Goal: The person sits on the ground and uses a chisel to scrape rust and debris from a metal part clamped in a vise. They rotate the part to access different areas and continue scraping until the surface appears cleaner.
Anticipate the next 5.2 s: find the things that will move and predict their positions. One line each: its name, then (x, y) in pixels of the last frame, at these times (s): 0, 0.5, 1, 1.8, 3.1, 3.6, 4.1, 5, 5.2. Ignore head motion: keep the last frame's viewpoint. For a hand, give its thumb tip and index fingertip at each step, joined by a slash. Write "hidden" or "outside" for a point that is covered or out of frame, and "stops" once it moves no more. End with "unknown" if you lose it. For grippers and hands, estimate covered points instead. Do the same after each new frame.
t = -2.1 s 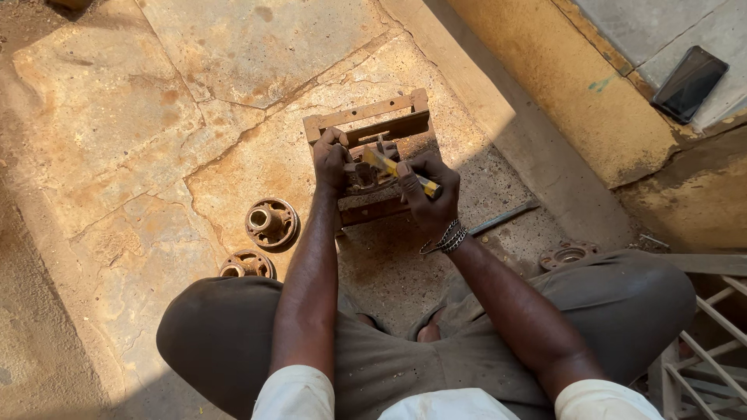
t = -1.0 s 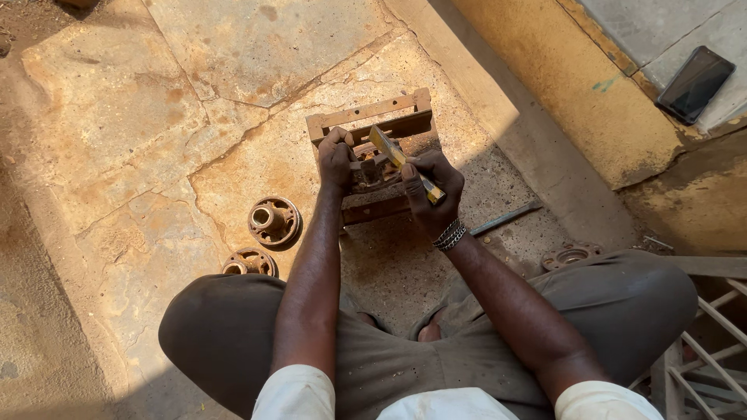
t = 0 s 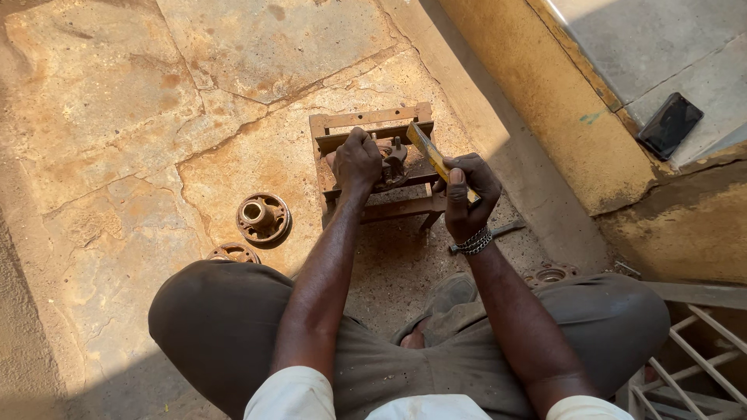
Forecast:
yellow chisel: (441, 166) (410, 190) (409, 178) (407, 178) (410, 188) (430, 171) (409, 189) (427, 172) (414, 184)
right hand: (453, 173)/(443, 169) (408, 182)/(414, 191) (407, 177)/(412, 186) (410, 176)/(418, 186) (413, 182)/(423, 194) (428, 171)/(432, 184) (412, 185)/(421, 194) (426, 178)/(431, 187) (414, 176)/(425, 188)

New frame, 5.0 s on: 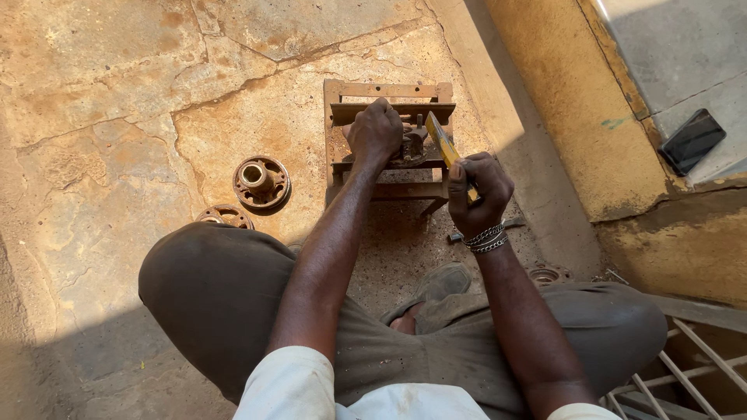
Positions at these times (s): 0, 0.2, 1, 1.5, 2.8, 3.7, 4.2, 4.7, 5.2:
yellow chisel: (451, 156) (432, 168) (455, 158) (429, 172) (445, 156) (448, 151) (425, 166) (435, 157) (481, 140)
left hand: (385, 108)/(386, 122) (387, 105)/(387, 119) (386, 106)/(387, 123) (387, 108)/(386, 123) (383, 111)/(383, 125) (382, 111)/(384, 123) (380, 111)/(381, 124) (376, 110)/(378, 123) (360, 122)/(367, 122)
right hand: (450, 163)/(452, 173) (435, 160)/(443, 174) (449, 169)/(454, 175) (434, 168)/(440, 177) (454, 160)/(453, 174) (450, 156)/(452, 164) (429, 161)/(435, 168) (439, 147)/(441, 157) (512, 130)/(487, 137)

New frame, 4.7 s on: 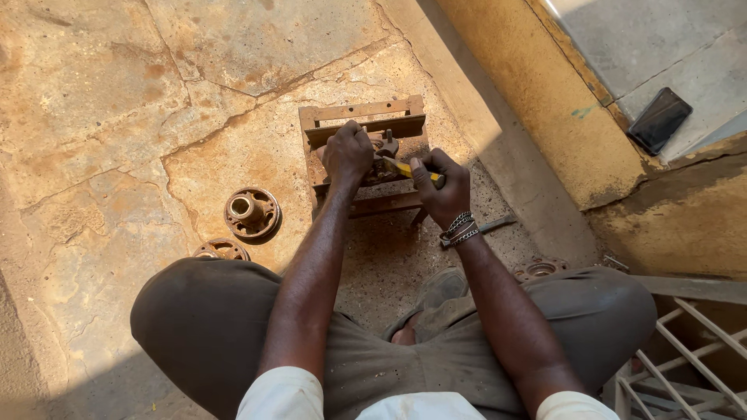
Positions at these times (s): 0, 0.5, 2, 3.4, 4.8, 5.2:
yellow chisel: (411, 170) (453, 149) (393, 189) (394, 187) (411, 173) (402, 181)
left hand: (356, 132)/(361, 144) (342, 145)/(348, 145) stops
right hand: (413, 160)/(418, 169) (479, 135)/(459, 145) (400, 180)/(403, 188) (396, 187)/(401, 193) (412, 186)/(415, 185) (400, 187)/(405, 189)

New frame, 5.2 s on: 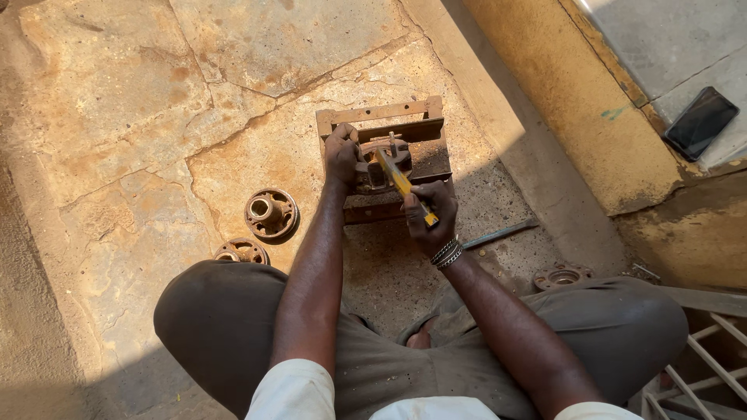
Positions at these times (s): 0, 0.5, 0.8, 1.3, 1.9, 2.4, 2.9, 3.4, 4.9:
yellow chisel: (405, 187) (407, 186) (401, 193) (470, 134) (486, 127) (485, 132) (457, 154) (449, 160) (440, 157)
rusty round metal part with studs: (383, 163) (382, 163) (382, 163) (392, 163) (394, 154) (388, 147) (389, 160) (390, 165) (392, 166)
left hand: (352, 147)/(357, 146) (352, 144)/(356, 144) (353, 141)/(357, 143) (396, 195)/(385, 148) (396, 178)/(381, 149) (389, 170)/(379, 132) (366, 128)/(367, 159) (370, 143)/(370, 166) (366, 159)/(372, 159)
right hand: (402, 193)/(409, 195) (409, 186)/(411, 191) (401, 185)/(406, 191) (501, 124)/(478, 128) (486, 130)/(491, 120) (506, 129)/(495, 122) (449, 152)/(453, 140) (442, 162)/(453, 152) (427, 153)/(433, 153)

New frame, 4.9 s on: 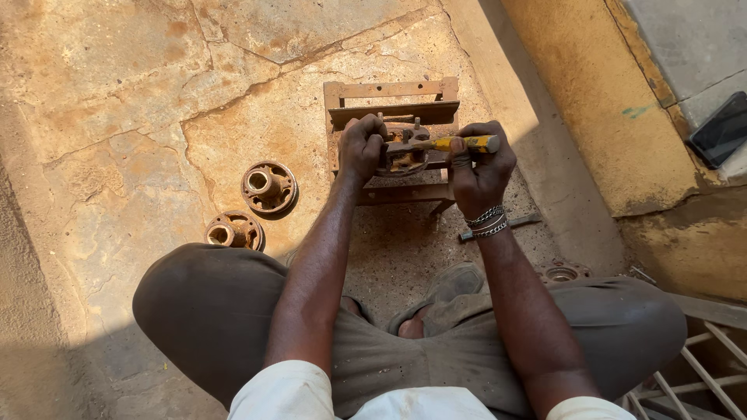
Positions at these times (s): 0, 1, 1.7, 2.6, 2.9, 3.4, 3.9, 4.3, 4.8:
yellow chisel: (456, 145) (440, 139) (452, 125) (450, 128) (448, 138) (483, 176) (493, 162) (449, 156) (450, 159)
left hand: (374, 139)/(381, 140) (354, 116)/(363, 132) (357, 115)/(367, 133) (361, 120)/(368, 135) (362, 122)/(371, 128) (408, 109)/(396, 101) (395, 121)/(391, 105) (387, 120)/(381, 147) (389, 119)/(382, 144)
right hand: (443, 139)/(449, 139) (435, 138)/(444, 131) (449, 120)/(455, 115) (452, 118)/(451, 119) (448, 128)/(448, 127) (507, 161)/(493, 163) (526, 148)/(513, 150) (464, 144)/(460, 144) (447, 146)/(459, 147)

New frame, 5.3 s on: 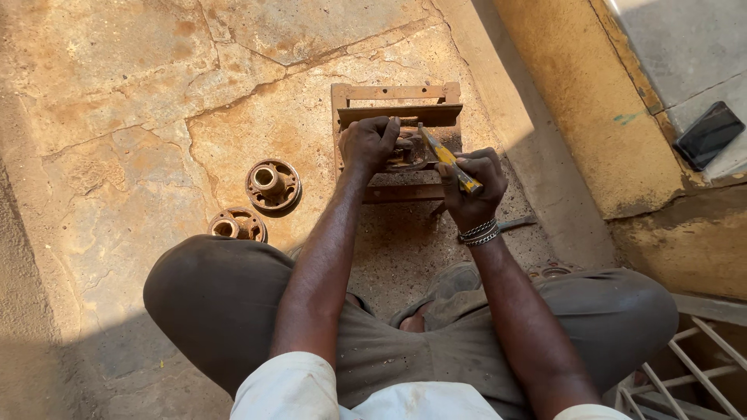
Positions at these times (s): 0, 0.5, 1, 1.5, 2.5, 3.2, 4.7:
yellow chisel: (449, 162) (444, 160) (468, 190) (443, 203) (437, 213) (429, 214) (454, 171)
rusty round metal part with studs: (404, 148) (404, 147) (396, 141) (397, 142) (402, 151) (399, 148) (412, 126)
left hand: (397, 119)/(390, 142) (397, 117)/(387, 137) (369, 105)/(362, 113) (357, 99)/(367, 135) (396, 116)/(393, 117) (398, 112)/(392, 107) (354, 150)/(359, 141)
right hand: (435, 163)/(452, 165) (437, 153)/(451, 157) (474, 146)/(467, 155) (436, 152)/(420, 162) (422, 174)/(424, 173) (414, 178)/(418, 174) (445, 179)/(452, 155)

